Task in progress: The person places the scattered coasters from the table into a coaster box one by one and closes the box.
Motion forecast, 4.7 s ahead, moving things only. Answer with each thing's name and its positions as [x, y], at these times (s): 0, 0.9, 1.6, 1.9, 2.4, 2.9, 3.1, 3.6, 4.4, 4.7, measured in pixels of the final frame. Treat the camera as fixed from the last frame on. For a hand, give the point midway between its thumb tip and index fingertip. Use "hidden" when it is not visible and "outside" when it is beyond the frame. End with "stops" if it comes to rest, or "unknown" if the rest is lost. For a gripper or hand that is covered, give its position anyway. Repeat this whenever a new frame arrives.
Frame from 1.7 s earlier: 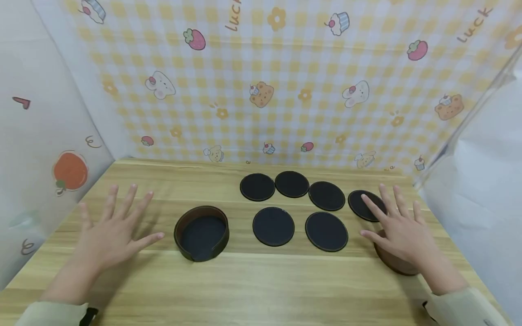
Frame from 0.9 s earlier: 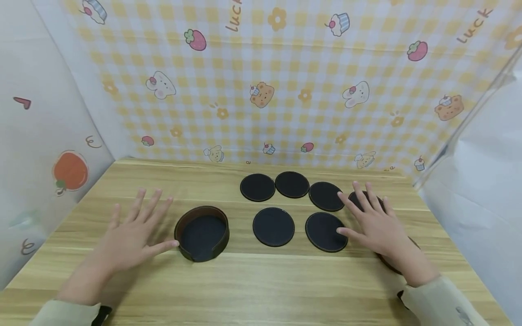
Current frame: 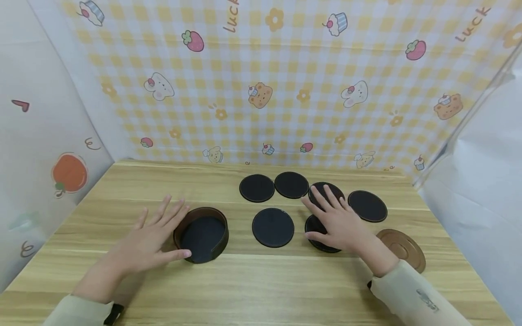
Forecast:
round black coaster: [272, 227] [272, 227] [272, 227] [272, 228] [271, 228] [268, 230] [265, 229] [248, 226] [209, 223] [201, 227]
right hand: [301, 218] [272, 227] [266, 234] [266, 235] [265, 236] [263, 237] [260, 236] [242, 234] [205, 231] [195, 235]

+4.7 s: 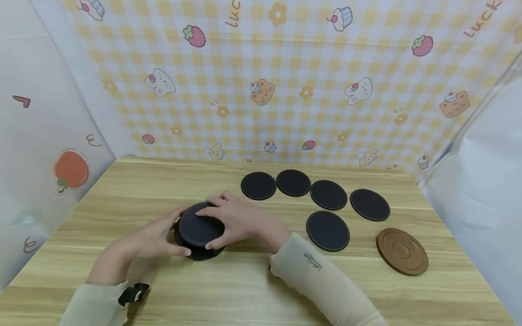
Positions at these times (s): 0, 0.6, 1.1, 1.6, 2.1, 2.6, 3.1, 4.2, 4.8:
round black coaster: [202, 225] [200, 228] [204, 236] stops
round black coaster: [328, 231] [328, 231] [328, 231] [328, 231] [328, 231] [328, 231] [330, 235] [326, 234] [316, 232]
right hand: [196, 233] [194, 237] [200, 235] [227, 229] [263, 222] [302, 224] [317, 231] [316, 235] [307, 233]

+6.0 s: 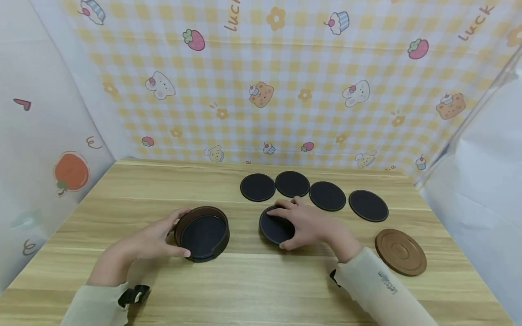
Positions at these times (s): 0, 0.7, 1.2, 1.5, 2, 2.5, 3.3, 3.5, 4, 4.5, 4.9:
round black coaster: [281, 225] [249, 223] [226, 224] [215, 224] [202, 227] [200, 229] [204, 234] stops
right hand: [270, 231] [240, 229] [216, 231] [205, 231] [192, 235] [189, 235] [199, 228] [211, 217] [238, 198] [251, 191] unknown

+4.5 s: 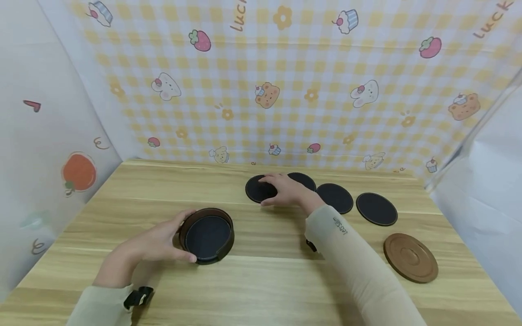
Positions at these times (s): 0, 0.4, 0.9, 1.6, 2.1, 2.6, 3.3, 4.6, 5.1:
round black coaster: [263, 189] [262, 189] [262, 189] [264, 193] [262, 194] [255, 197] [242, 204] [205, 230] [204, 231]

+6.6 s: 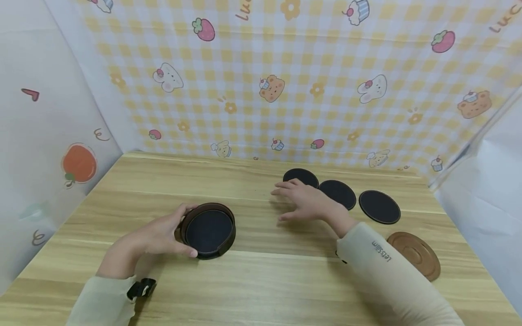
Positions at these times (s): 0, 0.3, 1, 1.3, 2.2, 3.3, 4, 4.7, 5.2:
round black coaster: [301, 179] [301, 179] [299, 183] [300, 183] [298, 186] [287, 188] [261, 200] [228, 216] [209, 224]
right hand: [272, 207] [285, 196] [289, 186] [292, 185] [289, 187] [278, 191] [252, 206] [220, 224] [203, 233]

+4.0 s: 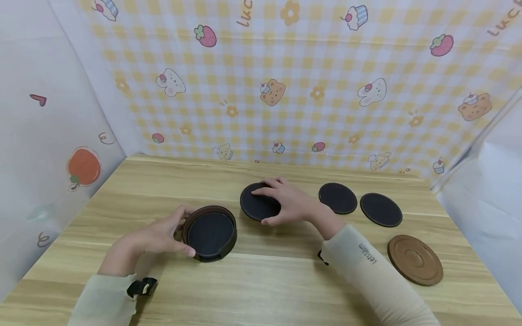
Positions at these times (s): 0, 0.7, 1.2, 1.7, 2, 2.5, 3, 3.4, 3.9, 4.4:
round black coaster: [262, 202] [229, 218] [210, 226] [207, 229] stops
right hand: [253, 208] [221, 226] [204, 235] [199, 238] [200, 239] [216, 231] [245, 221] [276, 216] [309, 207] [324, 201]

